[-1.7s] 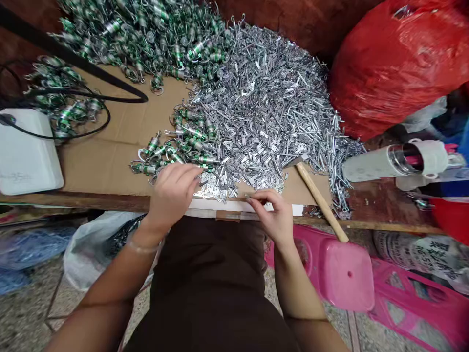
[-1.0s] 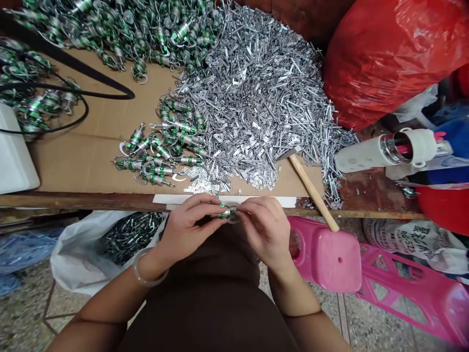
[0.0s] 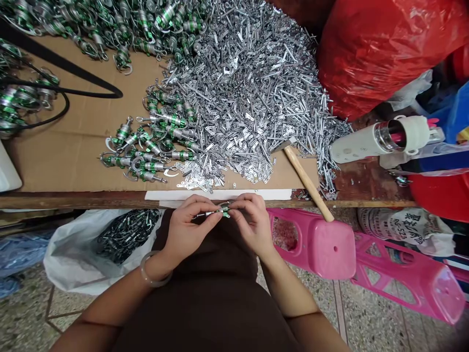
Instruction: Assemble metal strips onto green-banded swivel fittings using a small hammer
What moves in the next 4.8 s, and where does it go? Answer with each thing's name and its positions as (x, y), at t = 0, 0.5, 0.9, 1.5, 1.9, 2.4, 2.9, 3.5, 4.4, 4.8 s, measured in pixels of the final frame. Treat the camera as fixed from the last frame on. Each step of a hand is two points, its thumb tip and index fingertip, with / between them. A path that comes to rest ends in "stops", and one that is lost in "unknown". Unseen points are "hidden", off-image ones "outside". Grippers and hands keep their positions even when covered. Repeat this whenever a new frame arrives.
small wooden-handled hammer: (306, 178) (306, 178) (306, 178) (306, 178) (306, 178) (306, 178) (294, 190) (276, 220) (304, 178) (304, 178)
right hand: (232, 209)/(229, 209) (228, 214)/(225, 214) (228, 208)/(225, 211) (226, 167)/(223, 171) (230, 206)/(218, 201) (228, 200)/(229, 201) (286, 174)/(279, 175) (252, 203)/(246, 196) (232, 177)/(229, 180) (231, 217)/(232, 207)

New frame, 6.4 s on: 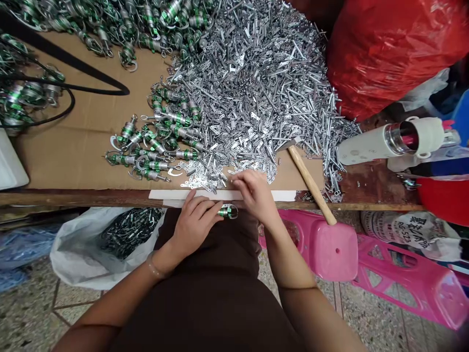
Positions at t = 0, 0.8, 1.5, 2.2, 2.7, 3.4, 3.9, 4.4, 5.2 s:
small wooden-handled hammer: (309, 180) (310, 185) (294, 211) (313, 183) (313, 183) (313, 183) (313, 183) (313, 183) (303, 187)
left hand: (220, 214)/(223, 205) (219, 214)/(220, 212) (219, 214)/(222, 211) (212, 219)/(221, 215) (219, 216)/(227, 207) (221, 213)/(223, 217) (217, 213)/(225, 206) (217, 212)/(221, 212) (218, 213)/(221, 212)
right hand: (234, 181)/(227, 184) (297, 162)/(296, 161) (280, 191)/(274, 185) (231, 181)/(228, 184) (237, 218)/(229, 224) (234, 215)/(226, 212) (230, 199)/(228, 199) (228, 195)/(224, 199) (296, 170)/(291, 164)

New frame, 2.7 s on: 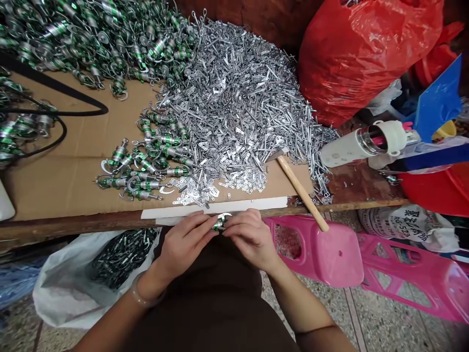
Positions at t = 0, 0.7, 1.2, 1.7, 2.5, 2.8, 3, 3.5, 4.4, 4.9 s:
small wooden-handled hammer: (300, 189) (300, 189) (300, 189) (300, 189) (291, 194) (270, 243) (269, 246) (308, 200) (301, 193) (301, 193)
green-banded swivel fitting: (218, 224) (214, 232) (218, 225) (217, 224) (217, 226) (217, 224) (217, 226) (211, 234) hidden hidden
green-banded swivel fitting: (145, 185) (145, 185) (145, 185) (145, 185) (145, 185) (145, 185) (145, 185) (145, 185) (180, 210) (202, 226)
left hand: (212, 231)/(219, 220) (214, 227)/(217, 230) (211, 227)/(219, 219) (211, 226)/(215, 225) (212, 227)/(215, 226) (211, 228)/(215, 226) (211, 228)/(216, 226) (208, 238)/(208, 232) (163, 178)/(158, 171) (201, 229)/(201, 227)
right hand: (230, 230)/(222, 237) (227, 228)/(220, 226) (223, 212)/(222, 212) (220, 208)/(217, 212) (284, 177)/(279, 172) (243, 232)/(234, 217) (238, 232)/(230, 216) (291, 175)/(295, 162) (241, 190)/(236, 188) (233, 200)/(231, 203)

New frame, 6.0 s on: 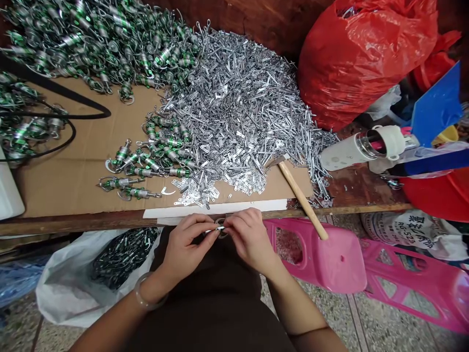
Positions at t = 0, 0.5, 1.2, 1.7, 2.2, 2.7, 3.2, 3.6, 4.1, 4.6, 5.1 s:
small wooden-handled hammer: (301, 196) (301, 196) (301, 196) (301, 196) (291, 197) (272, 246) (298, 199) stops
left hand: (216, 231)/(219, 229) (217, 228)/(220, 219) (215, 229)/(216, 226) (216, 229)/(216, 226) (215, 229)/(216, 228) (215, 229)/(217, 227) (211, 231)/(218, 229) (215, 231)/(221, 221) (217, 229)/(218, 229) (215, 235)/(222, 227) (214, 227)/(222, 218)
right hand: (227, 225)/(224, 229) (229, 203)/(229, 202) (229, 217)/(219, 215) (224, 215)/(226, 216) (282, 183)/(278, 186) (241, 234)/(233, 220) (268, 181)/(268, 174) (229, 225)/(228, 228) (231, 227)/(226, 227) (224, 225)/(222, 228) (231, 182)/(231, 184)

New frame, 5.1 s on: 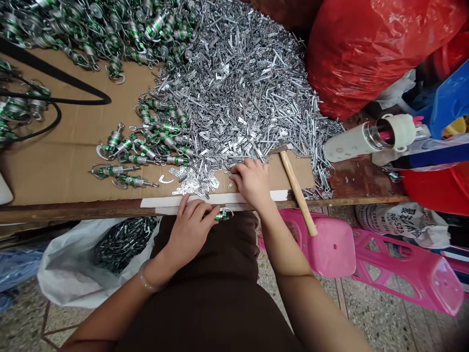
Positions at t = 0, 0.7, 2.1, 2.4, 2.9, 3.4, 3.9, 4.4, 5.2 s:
small wooden-handled hammer: (298, 189) (298, 189) (310, 188) (305, 187) stops
left hand: (213, 217)/(221, 208) (214, 218)/(215, 216) (208, 224)/(215, 224) (207, 220)/(215, 218) (217, 216)/(228, 213) (218, 214)/(220, 216) (215, 216)/(217, 220) (210, 220)/(219, 213) (208, 217)/(217, 210)
right hand: (231, 172)/(231, 173) (218, 203)/(217, 207) (296, 165)/(300, 154) (228, 174)/(226, 174) (229, 222)/(227, 226) (232, 212)/(230, 211) (229, 217)/(221, 213) (221, 209)/(219, 213) (224, 177)/(221, 176)

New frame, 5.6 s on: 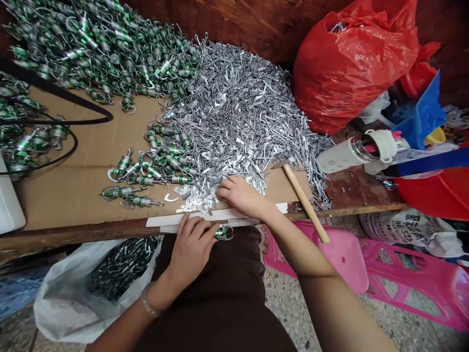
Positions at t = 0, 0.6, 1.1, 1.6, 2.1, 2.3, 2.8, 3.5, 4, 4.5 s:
small wooden-handled hammer: (305, 200) (305, 200) (305, 200) (305, 200) (304, 200) (284, 227) (269, 255) (303, 206) stops
green-banded swivel fitting: (219, 233) (219, 233) (220, 232) (217, 232) (219, 232) (220, 232) (220, 233) (170, 257) hidden hidden
green-banded swivel fitting: (139, 200) (139, 200) (139, 200) (139, 200) (139, 200) (139, 200) (139, 200) (139, 200) (167, 213) (197, 227)
left hand: (213, 234)/(220, 226) (214, 234)/(217, 231) (215, 234)/(215, 234) (214, 234)/(216, 233) (215, 234)/(216, 234) (215, 234)/(217, 235) (214, 234)/(216, 233) (170, 260)/(166, 258) (143, 204)/(159, 188) (197, 230)/(200, 224)
right hand: (221, 196)/(223, 199) (225, 197)/(224, 198) (231, 203)/(226, 206) (223, 225)/(222, 226) (286, 176)/(292, 174) (263, 205)/(259, 208) (238, 238)/(235, 235) (283, 179)/(287, 176) (256, 186)/(254, 181) (224, 191)/(222, 195)

